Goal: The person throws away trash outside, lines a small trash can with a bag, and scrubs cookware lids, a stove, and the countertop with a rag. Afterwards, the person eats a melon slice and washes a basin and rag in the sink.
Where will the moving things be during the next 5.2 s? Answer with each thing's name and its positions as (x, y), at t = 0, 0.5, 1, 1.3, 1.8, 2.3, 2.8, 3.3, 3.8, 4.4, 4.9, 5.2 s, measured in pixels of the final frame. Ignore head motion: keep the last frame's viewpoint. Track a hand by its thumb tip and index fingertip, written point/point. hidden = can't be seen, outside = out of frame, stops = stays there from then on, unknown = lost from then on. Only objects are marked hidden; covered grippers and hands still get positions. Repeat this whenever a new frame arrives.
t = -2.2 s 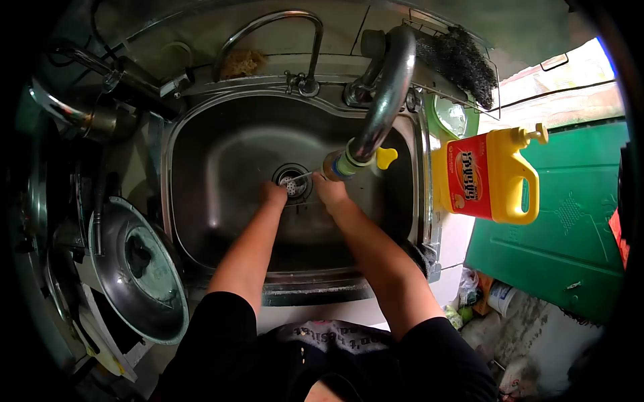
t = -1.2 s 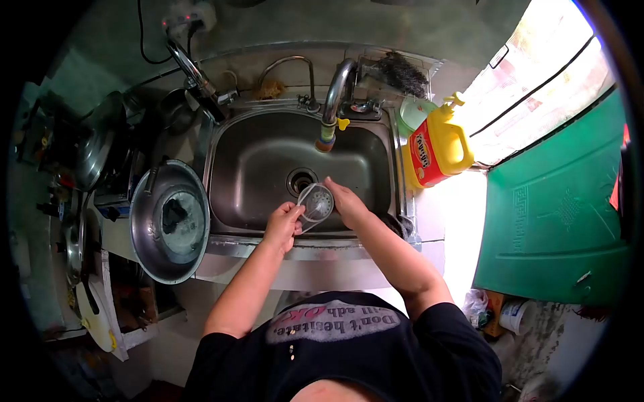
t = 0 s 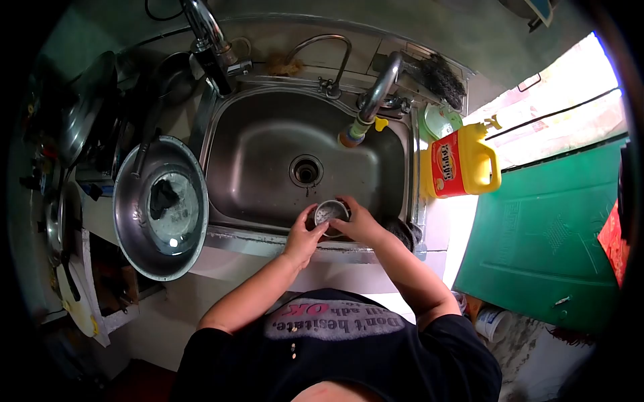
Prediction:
round metal sink strainer with mesh liner: (331, 216) (312, 170) (307, 174) (306, 171) (305, 170) (305, 170) (305, 170) (305, 170) (305, 170) (305, 170) hidden hidden
left hand: (327, 222)/(319, 204) (266, 198)/(250, 188) (259, 209)/(247, 195) (263, 208)/(253, 193) (273, 171)/(283, 170) (318, 149)/(321, 155) (269, 165)/(272, 166) (310, 151)/(317, 151) (306, 155)/(311, 159) (387, 183)/(390, 177) (408, 118)/(408, 102) (384, 120)/(383, 110)
right hand: (333, 218)/(340, 198) (319, 168)/(321, 164) (317, 175)/(315, 161) (319, 170)/(319, 156) (405, 116)/(400, 111) (310, 173)/(311, 171) (312, 188)/(314, 186) (370, 141)/(371, 143) (499, 208)/(499, 211) (464, 225)/(459, 220) (451, 295)/(449, 294) (443, 292)/(440, 290)

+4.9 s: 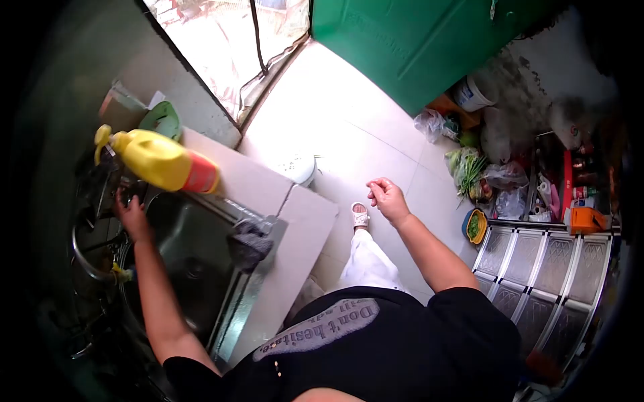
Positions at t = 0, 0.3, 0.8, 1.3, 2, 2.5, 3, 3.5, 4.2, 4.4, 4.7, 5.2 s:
small pedal trash can with white floral lid: (299, 169) (299, 169) (299, 169) (299, 169) (290, 167) (289, 161) (290, 161) (289, 168) (290, 152) (291, 146) (292, 137) (301, 135)
plastic bag filled with scraps: hidden hidden hidden hidden hidden hidden hidden hidden hidden (308, 198) (308, 182) (355, 101)
left hand: (133, 195)/(122, 187) (140, 210)/(135, 203) (342, 142)/(340, 134) (322, 184)/(318, 185) (301, 187)/(293, 191) (279, 169)/(277, 167) (282, 170)/(280, 167) (295, 183)/(295, 185) (291, 165)/(291, 168) (288, 161)/(289, 163) (284, 152)/(286, 152) (297, 147)/(295, 154)
right hand: (371, 185)/(368, 187) (380, 169)/(377, 170) (346, 147)/(344, 151) (313, 141)/(309, 143) (296, 144)/(296, 146) (302, 140)/(301, 145) (306, 154)/(303, 157) (303, 149)/(300, 150) (299, 160)/(295, 159) (305, 158)/(301, 158) (326, 134)/(324, 136) (371, 32)/(368, 33)

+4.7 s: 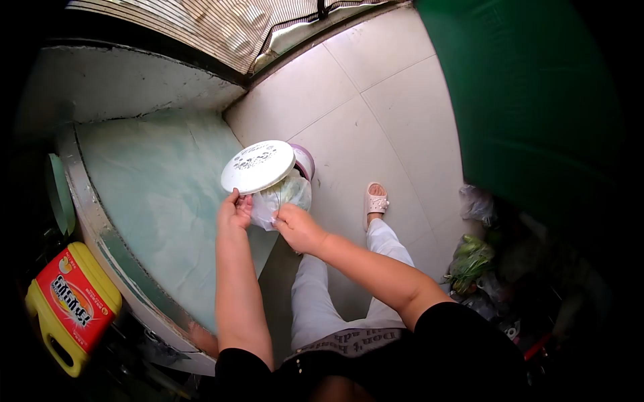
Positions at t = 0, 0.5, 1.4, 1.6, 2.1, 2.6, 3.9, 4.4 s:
small pedal trash can with white floral lid: (260, 167) (260, 183) hidden hidden hidden hidden hidden hidden
plastic bag filled with scraps: (281, 199) (390, 146) outside outside outside outside hidden hidden
left hand: (235, 188)/(239, 189) (241, 205)/(241, 205) unknown
right hand: (274, 223)/(274, 221) (473, 128)/(462, 126) unknown

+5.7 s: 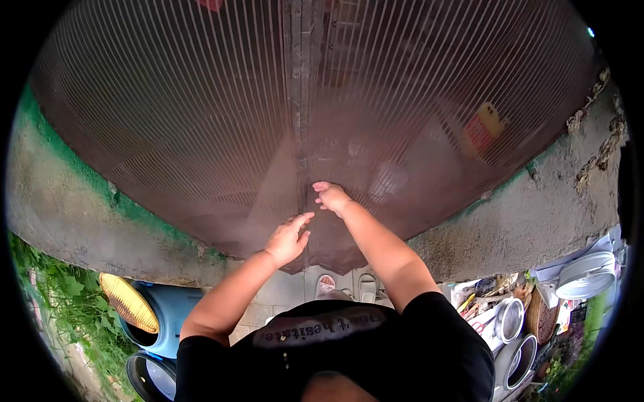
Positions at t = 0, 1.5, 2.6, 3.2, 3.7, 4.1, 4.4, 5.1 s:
empty clear plastic bag: hidden (297, 80) (291, 102) (289, 109) (324, 79) (354, 74) (371, 83) (400, 92)
left hand: (308, 234)/(313, 214) (300, 111)/(298, 112) (290, 111)/(283, 110) (288, 121)/(286, 120) (309, 85)/(308, 87) (343, 69)/(344, 72) (365, 73)/(364, 77) (397, 84)/(399, 89)
right hand: (321, 194)/(314, 188) (383, 126)/(382, 128) (367, 113)/(367, 117) (354, 101)/(354, 105) (340, 84)/(345, 91) (354, 94)/(353, 96) (367, 102)/(367, 104) (389, 107)/(393, 114)

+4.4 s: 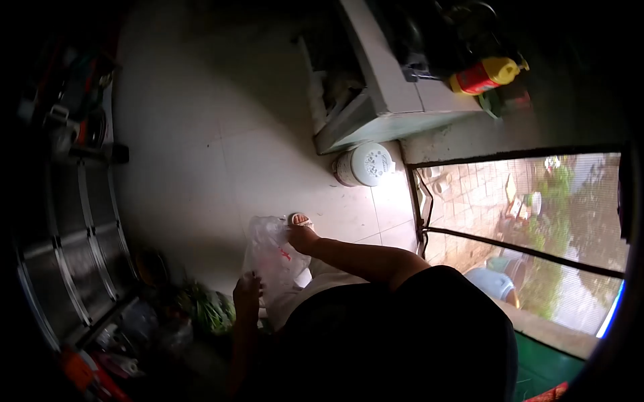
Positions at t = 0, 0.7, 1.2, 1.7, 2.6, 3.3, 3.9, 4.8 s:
empty clear plastic bag: (274, 255) (332, 195) (395, 228) (394, 194) (380, 167) (379, 164) (375, 164) (369, 163)
left hand: (256, 278)/(256, 273) (297, 203)/(297, 194) (374, 233)/(374, 223) (377, 188)/(377, 183) (370, 146)/(371, 139) (379, 144)/(377, 146) (376, 150)/(379, 153) (379, 143)/(380, 147)
right hand: (291, 241)/(290, 238) (347, 209)/(349, 197) (391, 244)/(392, 235) (392, 211)/(392, 204) (383, 201)/(381, 202) (393, 192)/(388, 192) (393, 188)/(387, 187) (375, 193)/(383, 188)

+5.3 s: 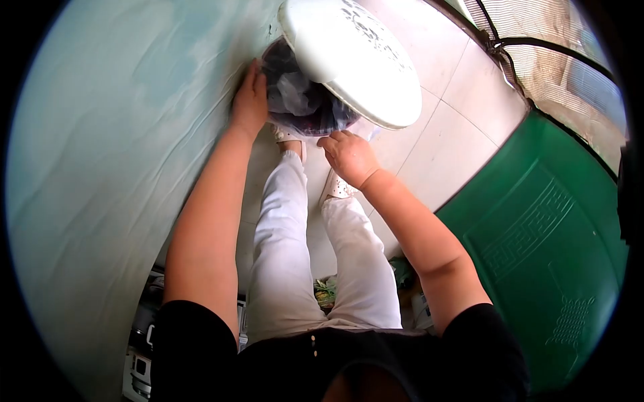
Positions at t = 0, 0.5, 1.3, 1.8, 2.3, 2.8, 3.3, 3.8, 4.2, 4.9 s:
empty clear plastic bag: (305, 100) (318, 87) (316, 85) (325, 86) (333, 89) (330, 74) (294, 85) (300, 83) (303, 84) (308, 84)
left hand: (265, 78)/(257, 61) (254, 88)/(268, 85) (258, 77)/(253, 69) (275, 58)/(277, 41) (289, 48)/(284, 44) (316, 9)/(308, 9) (273, 48)/(265, 35) (294, 138)/(294, 123) (292, 146)/(295, 137) (262, 93)/(269, 89)
right hand: (331, 148)/(325, 143) (400, 102)/(394, 95) (405, 98)/(410, 90) (386, 93)/(386, 72) (396, 62)/(392, 62) (393, 67)/(397, 69) (396, 98)/(400, 93) (365, 130)/(361, 120) (364, 132)/(361, 126) (376, 117)/(364, 108)

